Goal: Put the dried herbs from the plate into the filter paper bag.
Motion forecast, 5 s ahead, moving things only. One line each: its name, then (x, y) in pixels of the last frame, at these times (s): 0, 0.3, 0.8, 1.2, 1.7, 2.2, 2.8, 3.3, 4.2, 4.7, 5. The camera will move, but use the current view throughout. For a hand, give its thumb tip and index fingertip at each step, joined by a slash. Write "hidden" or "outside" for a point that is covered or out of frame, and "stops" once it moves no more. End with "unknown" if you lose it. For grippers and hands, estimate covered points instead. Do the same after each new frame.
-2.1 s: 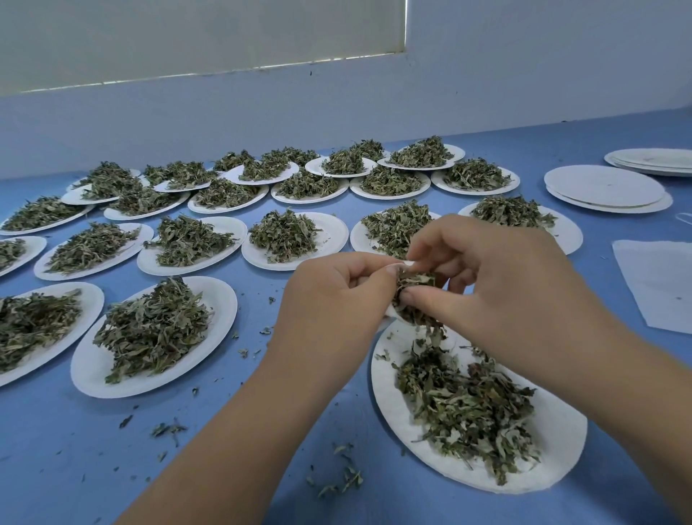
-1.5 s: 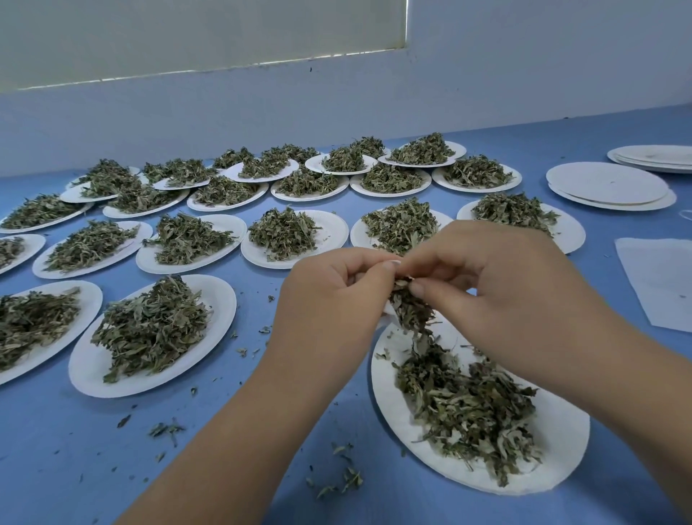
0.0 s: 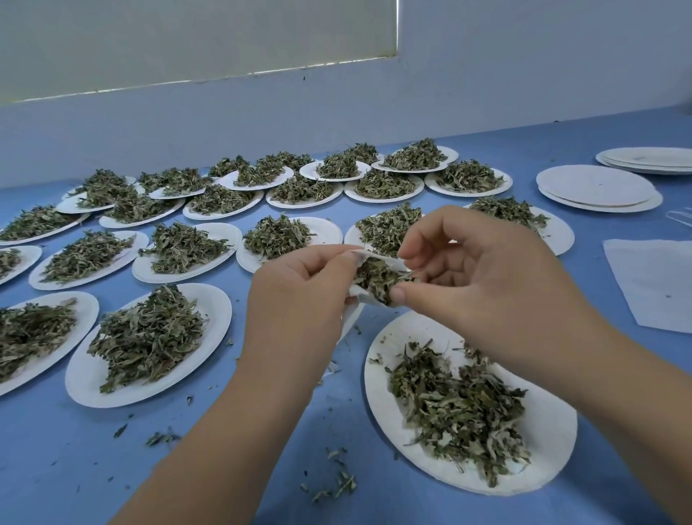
white filter paper bag: (370, 281) (382, 288) (404, 304) (411, 304) (408, 312) (428, 301) (421, 279) (376, 268) (369, 272) (405, 297) (402, 300)
dried green herbs: (379, 279) (388, 286) (402, 304) (407, 308) (408, 315) (462, 408) (462, 408) (462, 408) (469, 330) (415, 292) (410, 307)
left hand: (354, 249)/(375, 258) (378, 259)/(397, 266) (390, 269)/(419, 281) (401, 267)/(431, 270) (390, 264)/(418, 278) (419, 289)/(455, 288) (403, 274)/(433, 269) (346, 238)/(374, 234) (342, 241)/(373, 241) (391, 268)/(413, 279) (388, 270)/(400, 288)
right hand: (385, 297)/(396, 265) (387, 297)/(388, 278) (391, 289)/(387, 252) (396, 280)/(395, 239) (383, 280)/(377, 262) (407, 308)/(383, 295) (398, 274)/(408, 269) (480, 374)/(436, 328) (465, 335)/(461, 337) (411, 296)/(399, 280) (402, 304)/(396, 282)

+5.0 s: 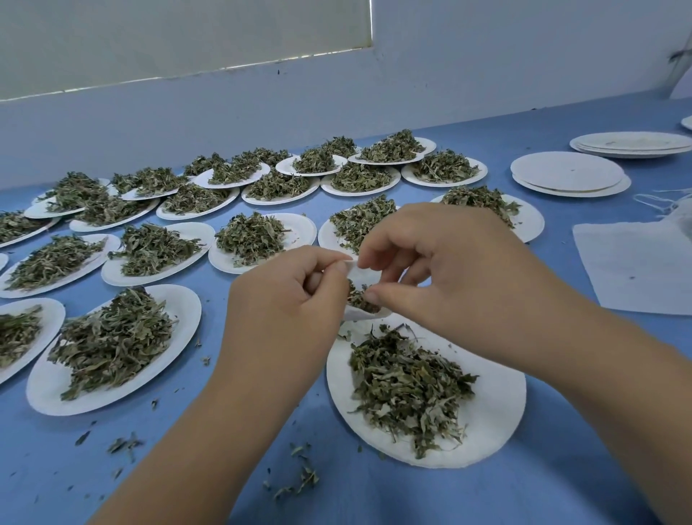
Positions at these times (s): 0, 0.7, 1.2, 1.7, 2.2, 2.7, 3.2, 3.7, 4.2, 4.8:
white filter paper bag: (362, 292) (343, 280) (339, 279) (343, 279) (338, 268) (353, 286) (364, 304) (363, 316) (363, 308) (357, 311)
dried green herbs: (361, 299) (399, 374) (397, 373) (410, 355) (412, 337) (408, 304) (389, 298) (382, 294) (371, 290) (370, 300)
left hand: (346, 263)/(360, 281) (317, 248)/(340, 257) (311, 245)/(334, 258) (316, 249)/(342, 259) (307, 241)/(333, 246) (330, 264)/(342, 267) (353, 277)/(361, 276) (350, 274)/(371, 281) (348, 274)/(367, 285) (345, 265)/(370, 269)
right hand: (360, 297)/(352, 275) (414, 391)/(357, 350) (405, 391)/(357, 352) (402, 355)/(394, 348) (419, 324)/(398, 315) (418, 300)/(403, 300) (385, 305)/(380, 303) (351, 303)/(349, 288) (357, 302)/(356, 278) (355, 287)/(350, 283)

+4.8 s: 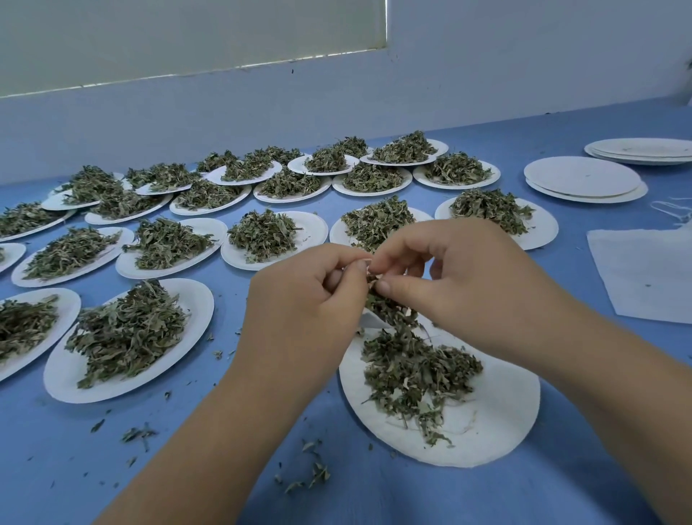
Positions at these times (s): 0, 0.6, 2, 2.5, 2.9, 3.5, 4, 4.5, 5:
white filter paper bag: (371, 310) (359, 287) (405, 284) (395, 297) (404, 299) (345, 270) (352, 272) stops
dried green herbs: (385, 299) (369, 285) (417, 380) (417, 380) (417, 380) (417, 380) (417, 380) (435, 365) (458, 332)
left hand: (360, 263)/(386, 268) (343, 247)/(366, 255) (388, 267)/(417, 261) (378, 255)/(403, 256) (387, 268)/(418, 268) (315, 223)/(340, 222) (320, 225)/(344, 219) (320, 226)/(345, 224) (322, 228)/(347, 228)
right hand: (370, 286)/(366, 281) (372, 270)/(412, 250) (371, 308)/(364, 286) (367, 287)/(355, 264) (364, 292)/(376, 286) (450, 369)/(413, 299) (430, 428)/(407, 353) (425, 393)/(412, 370) (440, 355)/(429, 347)

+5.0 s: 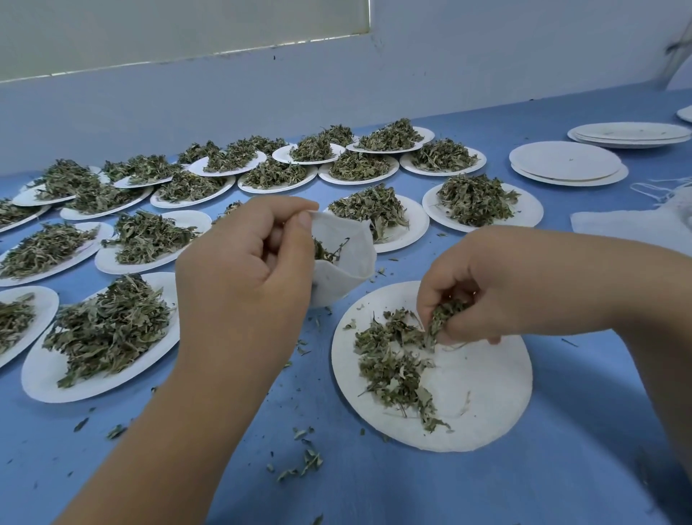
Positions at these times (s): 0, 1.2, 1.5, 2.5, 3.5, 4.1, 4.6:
white filter paper bag: (341, 258) (383, 275) (367, 281) (327, 261) (351, 278) (370, 290) (376, 304)
dried green herbs: (447, 314) (383, 286) (369, 284) (400, 371) (404, 338) (385, 294) (389, 282)
left hand: (307, 213)/(332, 212) (360, 248)/(377, 244) (355, 247)/(381, 250) (295, 220)/(319, 216) (324, 244)/(343, 242) (349, 258)/(364, 259) (362, 257)/(380, 262)
right hand: (429, 338)/(418, 331) (370, 289)/(375, 256) (369, 283)/(363, 273) (409, 425)/(335, 370) (406, 364)/(385, 330) (381, 306)/(372, 292) (366, 298)/(363, 284)

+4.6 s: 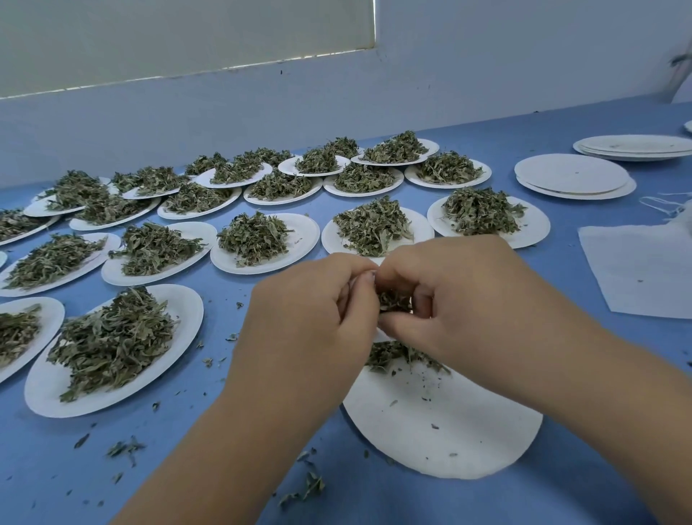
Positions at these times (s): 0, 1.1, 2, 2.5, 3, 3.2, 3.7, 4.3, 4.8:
white filter paper bag: (381, 323) (347, 288) (345, 278) (346, 277) stops
dried green herbs: (394, 301) (341, 274) (396, 352) (391, 357) (405, 359) (406, 364) (414, 356) (412, 360) (416, 350)
left hand: (366, 274)/(385, 279) (327, 240)/(353, 247) (311, 232)/(339, 235) (311, 233)/(338, 233) (315, 234)/(341, 233) (313, 235)/(340, 236) (315, 236)/(342, 237) (314, 234)/(342, 236) (309, 233)/(327, 225)
right hand: (370, 317)/(368, 301) (415, 292)/(351, 299) (423, 261)/(394, 275) (372, 375)/(337, 343) (368, 385)/(334, 337) (372, 387)/(353, 366) (405, 386)/(391, 325) (384, 393)/(359, 345) (394, 364)/(379, 367)

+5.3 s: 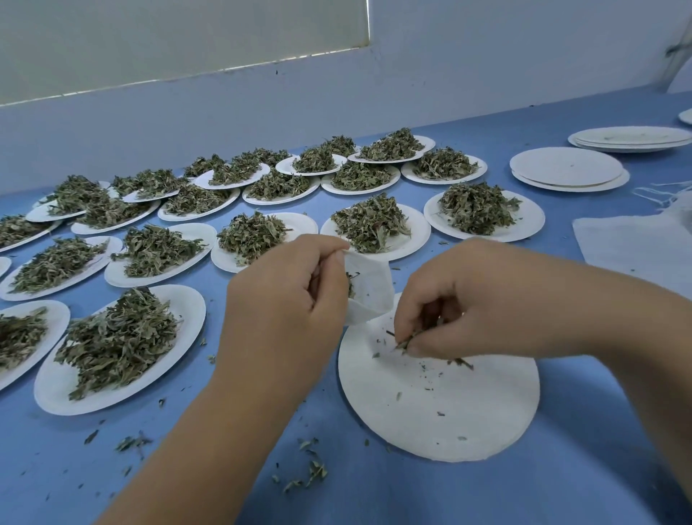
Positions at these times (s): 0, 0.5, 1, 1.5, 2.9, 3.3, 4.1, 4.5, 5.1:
white filter paper bag: (368, 287) (379, 300) (377, 293) (365, 292) (345, 275) (346, 275) (349, 277) stops
dried green herbs: (432, 329) (400, 289) (381, 281) (368, 294) (405, 339) (399, 331) (414, 346) (416, 379) (392, 391)
left hand: (334, 250)/(349, 245) (356, 259)/(372, 258) (361, 262)/(387, 262) (347, 253)/(372, 259) (313, 231)/(338, 233) (315, 230)/(338, 232) (320, 234)/(343, 237) stops
right hand: (406, 349)/(394, 346) (381, 302)/(378, 294) (369, 300)/(372, 278) (371, 282)/(352, 288) (407, 249)/(379, 248) (394, 326)/(380, 324) (405, 343)/(391, 354) (402, 363)/(397, 370) (387, 422)/(380, 386)

